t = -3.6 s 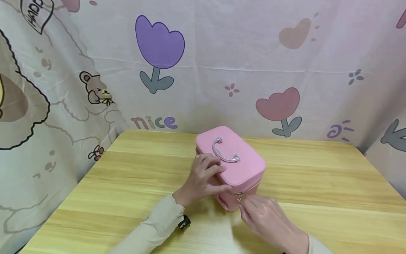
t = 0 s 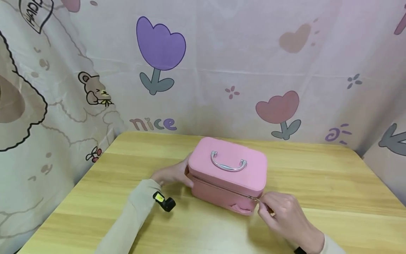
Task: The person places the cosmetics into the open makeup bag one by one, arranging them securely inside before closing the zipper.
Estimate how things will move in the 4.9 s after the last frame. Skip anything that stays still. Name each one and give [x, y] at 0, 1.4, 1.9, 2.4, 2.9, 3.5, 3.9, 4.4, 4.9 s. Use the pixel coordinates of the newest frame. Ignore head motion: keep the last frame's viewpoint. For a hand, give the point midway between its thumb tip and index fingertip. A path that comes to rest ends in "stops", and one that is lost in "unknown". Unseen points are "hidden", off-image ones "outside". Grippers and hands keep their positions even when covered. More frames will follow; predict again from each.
pink makeup case with silver handle: [227, 175] [234, 176] [235, 176] [240, 175] [243, 175] stops
left hand: [195, 163] [201, 172] [202, 172] [205, 172] [209, 173] [215, 178] [218, 179] [216, 176] [217, 171]
right hand: [263, 209] [249, 208] [246, 207] [243, 204] [241, 205] [239, 206] [237, 208] [241, 212] [252, 214]

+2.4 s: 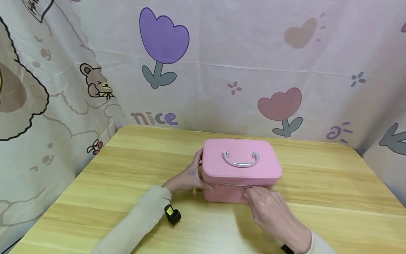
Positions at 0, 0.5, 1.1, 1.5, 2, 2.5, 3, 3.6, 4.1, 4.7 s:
left hand: [206, 167] [210, 169] [216, 173] [219, 174] [217, 171] [218, 166] [223, 168] [228, 173] [232, 182] [231, 175]
right hand: [244, 199] [242, 200] [241, 201] [238, 203] [242, 207] [253, 209] [255, 210] [254, 212] [251, 211] [257, 212]

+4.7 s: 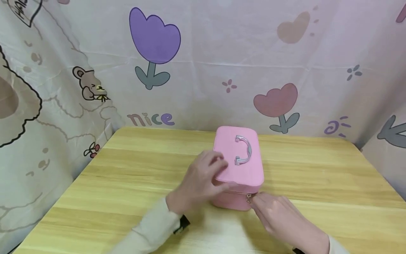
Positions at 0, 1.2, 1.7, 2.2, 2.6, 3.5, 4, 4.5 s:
right hand: [251, 211] [269, 209] [261, 211] [245, 215] [246, 216] [252, 211] [243, 206] [237, 201]

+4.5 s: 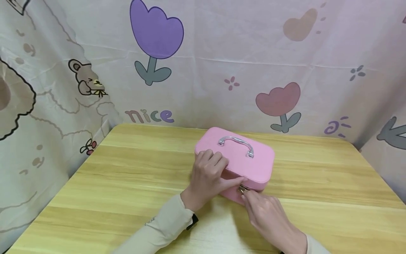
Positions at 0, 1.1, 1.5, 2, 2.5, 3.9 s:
left hand: [230, 175] [230, 175] [228, 172] [218, 163] [218, 163] unknown
right hand: [241, 202] [273, 144] [263, 149] [266, 161] [265, 173] unknown

